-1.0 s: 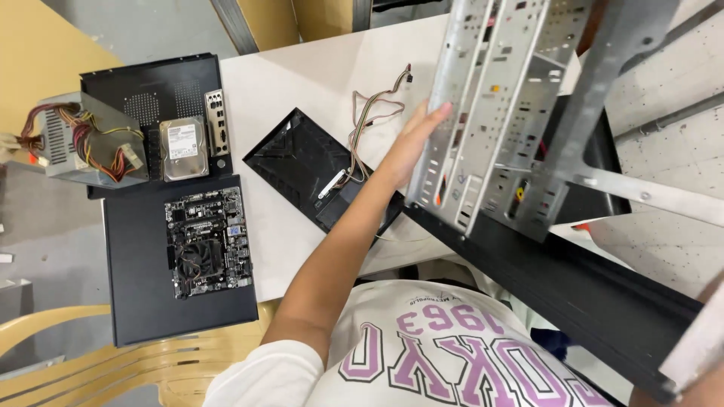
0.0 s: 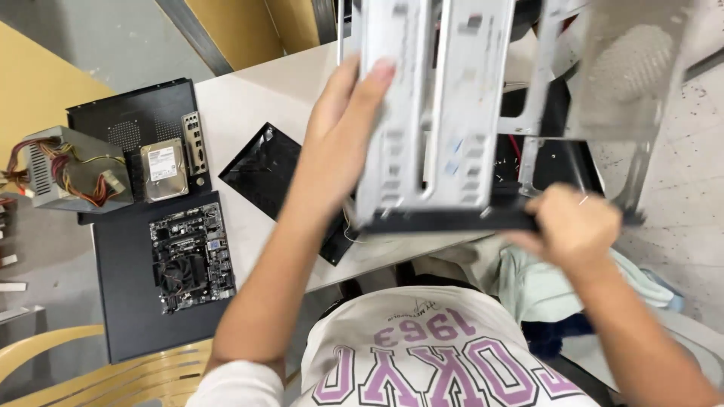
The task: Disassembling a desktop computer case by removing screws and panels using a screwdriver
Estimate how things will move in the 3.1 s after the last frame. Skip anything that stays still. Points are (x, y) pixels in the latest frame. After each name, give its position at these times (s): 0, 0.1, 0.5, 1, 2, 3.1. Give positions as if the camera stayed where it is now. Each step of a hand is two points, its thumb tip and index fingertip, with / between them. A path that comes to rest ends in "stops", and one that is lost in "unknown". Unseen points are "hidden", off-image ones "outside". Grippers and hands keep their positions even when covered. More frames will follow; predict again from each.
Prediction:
black metal computer case chassis: (503, 119) (498, 104) (490, 105) (324, 222) outside outside
left hand: (382, 66)/(388, 48) (405, 37)/(404, 4) (317, 179)/(299, 137) (306, 353)/(230, 285) outside outside
right hand: (494, 225)/(538, 212) (518, 200)/(568, 181) (581, 105)/(595, 73) (428, 176)/(409, 123) outside outside/(133, 398)

